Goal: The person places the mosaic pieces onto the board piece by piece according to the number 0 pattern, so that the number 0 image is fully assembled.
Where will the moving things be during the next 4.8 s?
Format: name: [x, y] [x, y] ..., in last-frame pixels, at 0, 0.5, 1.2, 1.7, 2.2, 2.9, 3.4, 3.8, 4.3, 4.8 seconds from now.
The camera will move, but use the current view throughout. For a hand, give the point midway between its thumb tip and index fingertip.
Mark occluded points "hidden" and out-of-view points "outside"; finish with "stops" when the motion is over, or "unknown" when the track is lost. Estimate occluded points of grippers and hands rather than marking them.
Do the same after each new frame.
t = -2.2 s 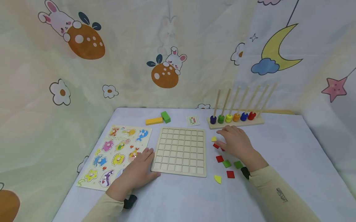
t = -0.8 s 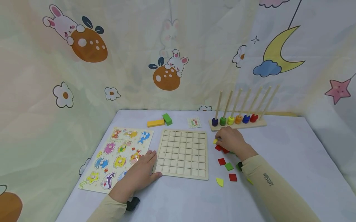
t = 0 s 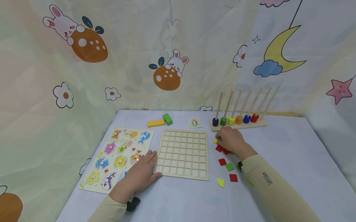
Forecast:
yellow quarter-circle mosaic piece: [215, 141] [214, 139] [202, 136] [192, 136] [184, 137] [178, 138] stops
right hand: [218, 142] [218, 141] [206, 138] [196, 139] [187, 139] [182, 141] stops

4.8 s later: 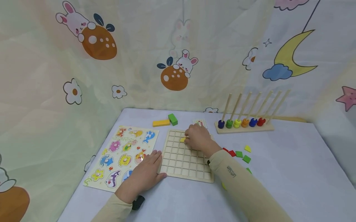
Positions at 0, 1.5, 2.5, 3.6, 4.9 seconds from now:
yellow quarter-circle mosaic piece: [248, 149] hidden [248, 147] [246, 146] [226, 140]
right hand: [186, 140] [233, 136] [250, 150] [249, 148] [227, 143]

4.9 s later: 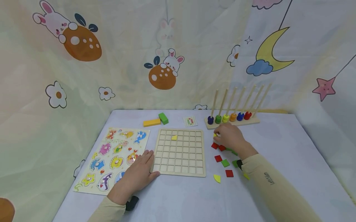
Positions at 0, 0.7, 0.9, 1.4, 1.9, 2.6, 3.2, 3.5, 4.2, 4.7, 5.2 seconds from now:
yellow quarter-circle mosaic piece: [215, 135] [200, 134] [195, 135] [188, 137] stops
right hand: [216, 138] [201, 137] [196, 137] [191, 140] [189, 140] [188, 141] [189, 140] [192, 135] [209, 133] [216, 140] [218, 147]

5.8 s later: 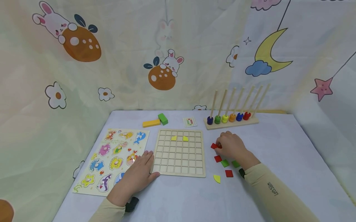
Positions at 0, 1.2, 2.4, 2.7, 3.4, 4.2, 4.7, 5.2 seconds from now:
red square mosaic piece: [214, 146] [198, 142] [181, 139] stops
right hand: [218, 149] [202, 144] [186, 140] [185, 139] stops

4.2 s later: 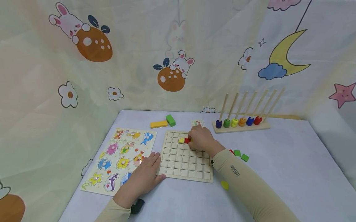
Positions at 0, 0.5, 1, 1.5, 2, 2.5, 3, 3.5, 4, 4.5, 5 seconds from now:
right hand: [191, 143] [191, 143] [190, 143] [190, 143] [191, 141] [202, 138] [220, 137] [230, 143] [233, 151] [232, 154] [233, 154]

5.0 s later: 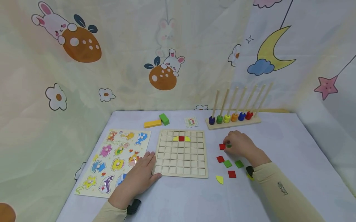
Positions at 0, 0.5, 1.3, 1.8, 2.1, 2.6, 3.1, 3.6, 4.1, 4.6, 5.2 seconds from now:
red square mosaic piece: [222, 147] [221, 146] [204, 144] [194, 144] [190, 145] stops
right hand: [226, 149] [225, 148] [207, 146] [197, 146] [193, 146] [191, 146] [191, 146] [190, 146] [197, 140] [211, 141] [221, 154]

